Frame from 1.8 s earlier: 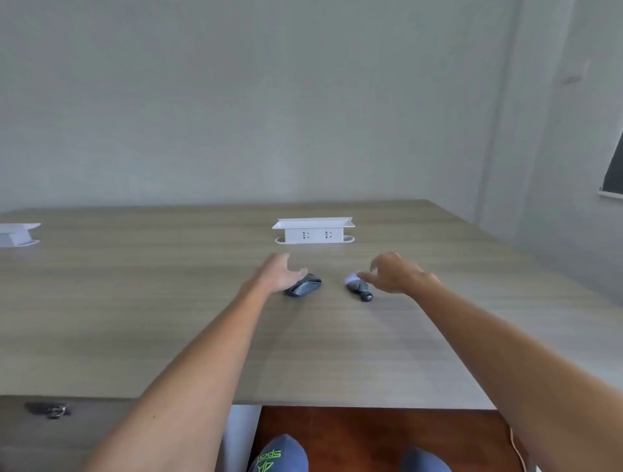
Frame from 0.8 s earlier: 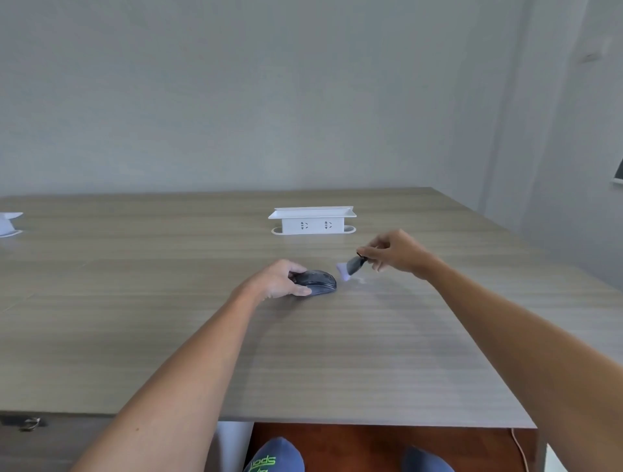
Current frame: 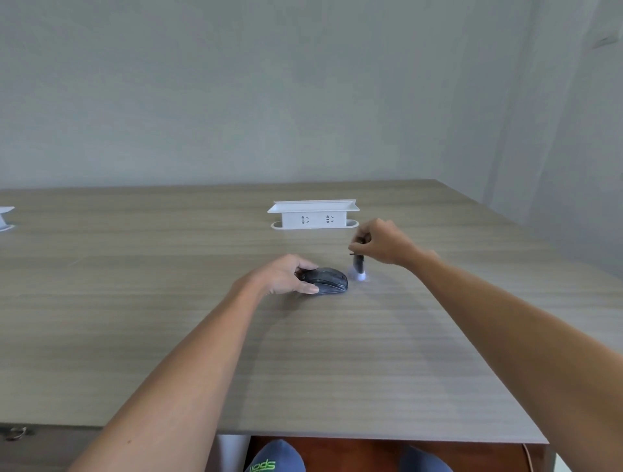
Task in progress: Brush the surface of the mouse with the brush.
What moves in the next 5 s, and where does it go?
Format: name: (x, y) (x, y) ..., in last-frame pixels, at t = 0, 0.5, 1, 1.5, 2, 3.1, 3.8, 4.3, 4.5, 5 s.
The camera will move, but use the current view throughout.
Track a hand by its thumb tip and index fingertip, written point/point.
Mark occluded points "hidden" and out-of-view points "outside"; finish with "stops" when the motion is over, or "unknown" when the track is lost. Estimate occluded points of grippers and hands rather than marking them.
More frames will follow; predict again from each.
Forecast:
small black brush with white bristles: (359, 260) (347, 260) (338, 257) (348, 258) (353, 259) (352, 256) (339, 257) (344, 257) (353, 261) (339, 259)
left hand: (316, 293)/(324, 278) (319, 293)/(322, 285) (320, 290)/(319, 284) (322, 290)/(316, 284) (323, 290)/(315, 285) (316, 284)/(308, 281) (314, 284)/(308, 279) (316, 284)/(310, 282) (316, 284)/(304, 285) (317, 285)/(303, 284)
right hand: (353, 246)/(356, 253) (349, 249)/(353, 255) (344, 245)/(349, 252) (351, 247)/(354, 253) (354, 247)/(355, 253) (349, 245)/(350, 251) (343, 245)/(346, 250) (347, 249)/(347, 255) (350, 251)/(349, 257) (339, 250)/(339, 255)

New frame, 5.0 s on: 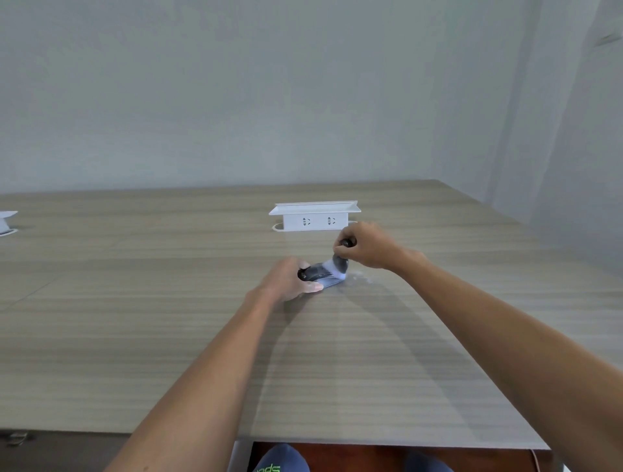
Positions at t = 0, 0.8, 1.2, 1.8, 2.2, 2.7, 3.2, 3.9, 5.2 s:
small black brush with white bristles: (341, 260) (337, 255) (344, 252) (345, 252) (336, 256) (350, 259) (354, 267) (346, 271) (339, 263)
left hand: (319, 287)/(305, 286) (317, 285)/(307, 284) (319, 284)/(309, 283) (321, 285)/(314, 283) (321, 286)/(315, 281) (325, 279)/(310, 285) (318, 268)/(319, 271) stops
right hand: (341, 251)/(341, 256) (337, 244)/(338, 250) (342, 242)/(341, 248) (346, 242)/(346, 248) (341, 245)/(341, 250) (352, 250)/(352, 254) (356, 260)/(353, 260) (347, 259)/(345, 262) (339, 251)/(338, 255)

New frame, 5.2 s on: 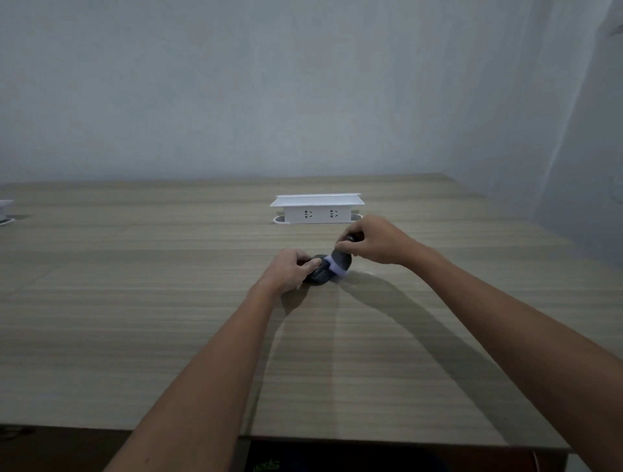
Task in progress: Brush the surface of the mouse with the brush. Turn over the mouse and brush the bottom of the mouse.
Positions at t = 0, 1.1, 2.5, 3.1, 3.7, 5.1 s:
black computer mouse: (319, 271) (326, 272) (326, 273) (332, 280) stops
small black brush with white bristles: (342, 257) (353, 246) (351, 250) (356, 243) (350, 249) (340, 252)
left hand: (318, 260)/(318, 266) (320, 267)/(323, 267) (321, 266)/(321, 271) (312, 274)/(312, 254) (327, 291)/(329, 263) (324, 292)/(323, 272)
right hand: (342, 244)/(340, 248) (340, 236)/(351, 241) (351, 239)/(363, 250) (358, 231)/(363, 237) (346, 236)/(352, 244) (338, 240)/(349, 248)

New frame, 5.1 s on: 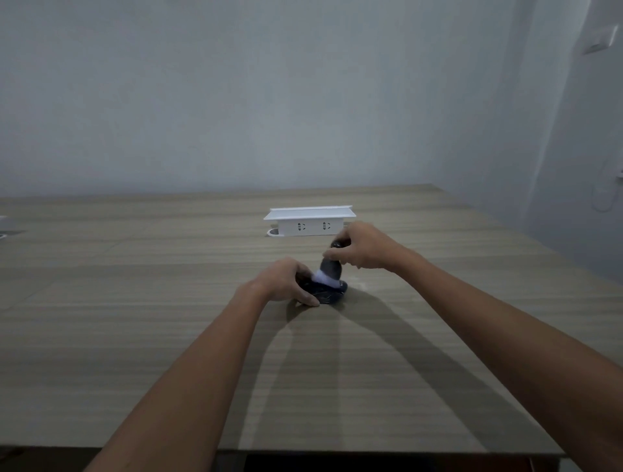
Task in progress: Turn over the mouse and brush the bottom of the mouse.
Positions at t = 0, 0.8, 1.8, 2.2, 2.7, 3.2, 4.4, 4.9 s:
small black brush with white bristles: (332, 265) (350, 267) (340, 262) (348, 270) (358, 275) (354, 276) (354, 272) (341, 278)
left hand: (317, 304)/(316, 284) (323, 304)/(312, 290) (328, 307)/(310, 293) (319, 278)/(317, 269) (319, 278)/(325, 271) stops
right hand: (330, 253)/(340, 261) (346, 256)/(356, 262) (340, 252)/(350, 260) (348, 260)/(350, 265) (356, 264)/(355, 268) (347, 265)/(349, 268) (347, 265)/(352, 267) (339, 265)/(345, 271)

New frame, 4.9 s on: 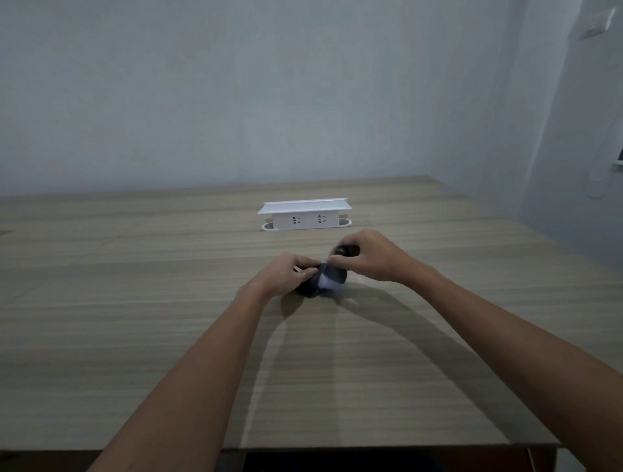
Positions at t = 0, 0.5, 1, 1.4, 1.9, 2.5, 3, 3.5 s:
small black brush with white bristles: (336, 271) (350, 258) (354, 259) (342, 254) (354, 252) (348, 261) (340, 274) (359, 273)
left hand: (313, 270)/(320, 263) (314, 269)/(320, 262) (312, 269)/(318, 262) (312, 269)/(320, 264) (324, 285)/(322, 260) (317, 286)/(312, 258) (303, 273)/(307, 269) (314, 279)/(313, 265)
right hand: (334, 257)/(340, 263) (345, 248)/(347, 253) (352, 248)/(357, 253) (345, 245)/(355, 252) (355, 240)/(367, 249) (348, 248)/(352, 256) (341, 259)/(346, 269) (370, 264)/(370, 275)

